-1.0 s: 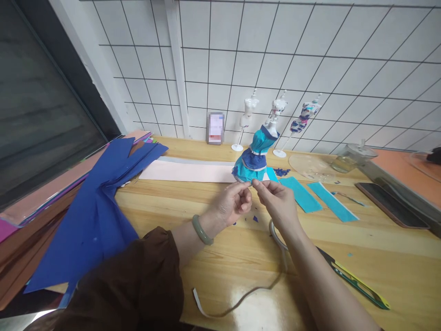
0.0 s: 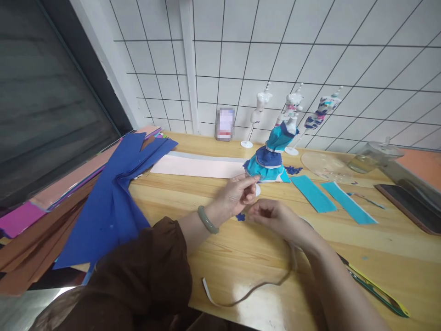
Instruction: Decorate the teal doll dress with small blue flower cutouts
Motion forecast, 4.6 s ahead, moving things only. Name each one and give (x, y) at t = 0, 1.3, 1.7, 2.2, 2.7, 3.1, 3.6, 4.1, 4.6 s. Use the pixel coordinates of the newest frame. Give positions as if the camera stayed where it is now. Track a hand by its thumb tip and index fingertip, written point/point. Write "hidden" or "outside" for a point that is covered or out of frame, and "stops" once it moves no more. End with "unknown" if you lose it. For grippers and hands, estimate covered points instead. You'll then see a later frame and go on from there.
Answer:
small blue flower cutout: hidden (245, 218) (264, 183) (263, 179) (263, 179) (264, 178) (266, 178) (267, 179) (271, 177)
left hand: (260, 177)/(255, 185) (261, 179)/(257, 186) (259, 177)/(258, 187) (257, 178)/(259, 188) (257, 177)/(258, 189) (261, 177)/(260, 188) (262, 179)/(259, 188) (265, 178)/(259, 187) (267, 182)/(262, 186)
right hand: (252, 216)/(250, 218) (250, 217)/(252, 224) (268, 187)/(269, 192) (267, 183)/(268, 188) (269, 183)/(272, 188) (269, 181)/(271, 186) (272, 180)/(274, 184) (275, 179)/(274, 184) (280, 179)/(279, 185)

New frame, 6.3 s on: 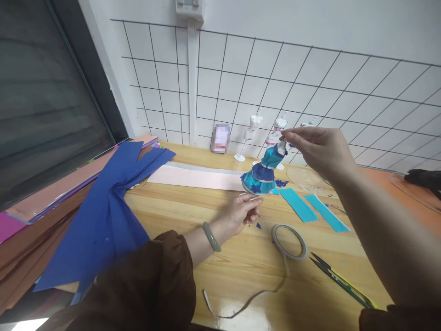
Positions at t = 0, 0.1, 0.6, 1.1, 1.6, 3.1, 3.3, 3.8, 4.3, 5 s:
small blue flower cutout: hidden hidden hidden hidden (228, 220) (227, 220) (228, 219) (237, 217) (246, 214) (248, 214)
left hand: (264, 200)/(263, 203) (264, 199)/(262, 203) (253, 189)/(248, 198) (253, 189)/(247, 196) (249, 210)/(249, 208) (247, 204)/(245, 205) (247, 204)/(246, 205) (247, 203)/(243, 208) (246, 214)/(245, 214) (247, 209)/(248, 211)
right hand: (288, 136)/(283, 136) (287, 135)/(283, 137) (284, 137)/(281, 139) (315, 147)/(313, 142) (239, 228)/(235, 229) (232, 224)/(231, 226) (235, 223)/(234, 225) (242, 215)/(241, 222) (248, 212)/(249, 217) (248, 214)/(248, 206)

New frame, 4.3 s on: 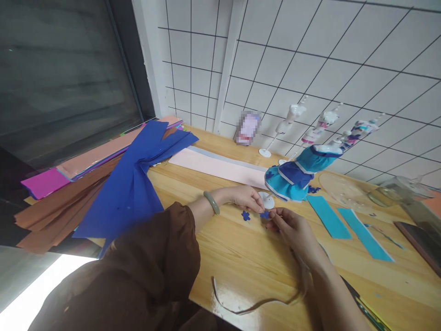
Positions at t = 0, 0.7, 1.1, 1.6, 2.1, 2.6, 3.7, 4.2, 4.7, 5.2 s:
small blue flower cutout: (265, 214) (268, 215) (265, 216) (261, 219) (258, 222) stops
yellow and black thread snips: (369, 313) (369, 313) (369, 313) (369, 313) (369, 313) (369, 313) (366, 305) (359, 305) (362, 317) (335, 309)
left hand: (267, 214)/(265, 214) (271, 210)/(268, 211) (273, 190)/(271, 192) (274, 187)/(263, 191) (273, 186)/(262, 191) (275, 191)/(266, 194) (299, 284)/(313, 276) (296, 280)/(308, 267) (299, 292)/(320, 284) (323, 300)/(313, 287)
right hand: (270, 212)/(268, 218) (269, 215)/(269, 206) (266, 218)/(264, 211) (266, 223)/(257, 218) (272, 220)/(264, 215) (271, 220)/(264, 217) (361, 297)/(350, 287) (371, 320)/(358, 300) (359, 312)/(346, 300) (332, 311)/(323, 296)

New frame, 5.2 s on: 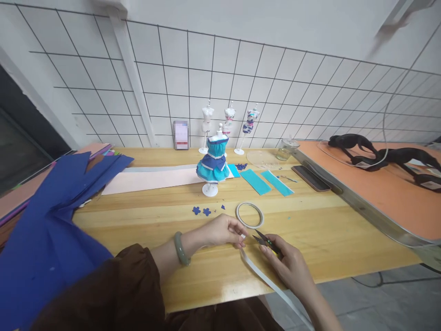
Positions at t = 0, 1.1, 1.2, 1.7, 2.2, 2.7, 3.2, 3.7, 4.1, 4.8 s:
yellow and black thread snips: (269, 245) (267, 247) (268, 247) (260, 237) (261, 237) (262, 236) (262, 241) (255, 240) stops
left hand: (250, 244)/(249, 238) (248, 242)/(249, 233) (249, 242)/(249, 234) (248, 245)/(251, 224) (249, 243)/(249, 236) (249, 242)/(249, 237) (248, 240)/(249, 232) (249, 241)/(250, 233) (249, 241)/(251, 235) (249, 243)/(250, 227)
right hand: (263, 247)/(260, 241) (262, 251)/(261, 253) (263, 252)/(262, 253) (249, 237)/(247, 239) (250, 238)/(248, 238) (253, 236)/(247, 229) (260, 246)/(260, 254) (253, 240)/(254, 253) (253, 240)/(256, 254) (256, 243)/(255, 251)

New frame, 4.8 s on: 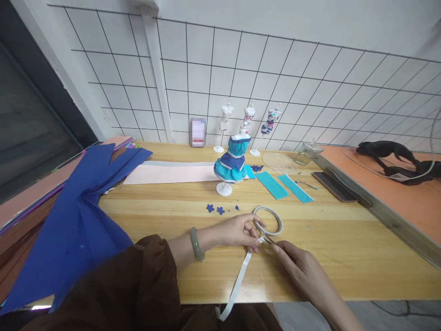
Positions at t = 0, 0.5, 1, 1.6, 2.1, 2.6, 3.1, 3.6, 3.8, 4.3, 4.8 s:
yellow and black thread snips: (274, 245) (274, 249) (263, 252) (299, 234) (311, 244) stops
left hand: (266, 246)/(266, 231) (261, 240)/(265, 223) (260, 240)/(263, 222) (254, 235)/(258, 210) (252, 226)/(255, 202) (254, 222)/(259, 210) (254, 224)/(260, 216) (224, 189)/(222, 186) (221, 182)/(222, 183) (221, 179)/(220, 186) (220, 178)/(216, 187)
right hand: (272, 248)/(270, 255) (269, 254)/(271, 250) (263, 261)/(262, 252) (291, 239)/(297, 232) (265, 228)/(263, 228) (264, 217)/(260, 214) (262, 217)/(260, 215) (254, 204)/(250, 203) (243, 193)/(238, 189) (228, 184)/(226, 176) (226, 185)/(225, 175)

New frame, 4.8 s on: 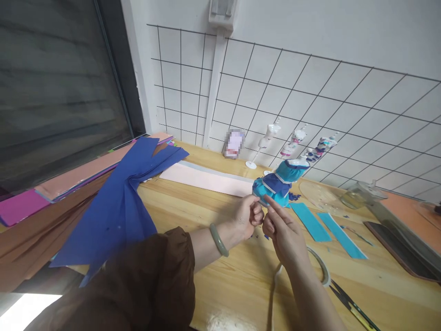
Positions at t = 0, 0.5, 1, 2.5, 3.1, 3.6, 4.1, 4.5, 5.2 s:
small blue flower cutout: (250, 233) (250, 233) (250, 233) (250, 233) (250, 233) (250, 233) (250, 233) (263, 272) (264, 271)
left hand: (260, 199)/(254, 207) (259, 199)/(254, 208) (261, 201)/(255, 212) (271, 201)/(261, 209) stops
right hand: (269, 209)/(264, 197) (271, 211)/(265, 199) (272, 211)/(267, 200) (272, 214)/(272, 200) (270, 213)/(268, 200) (278, 211)/(270, 200) (276, 246)/(273, 250) (269, 275)/(271, 281) (278, 281)/(276, 293)

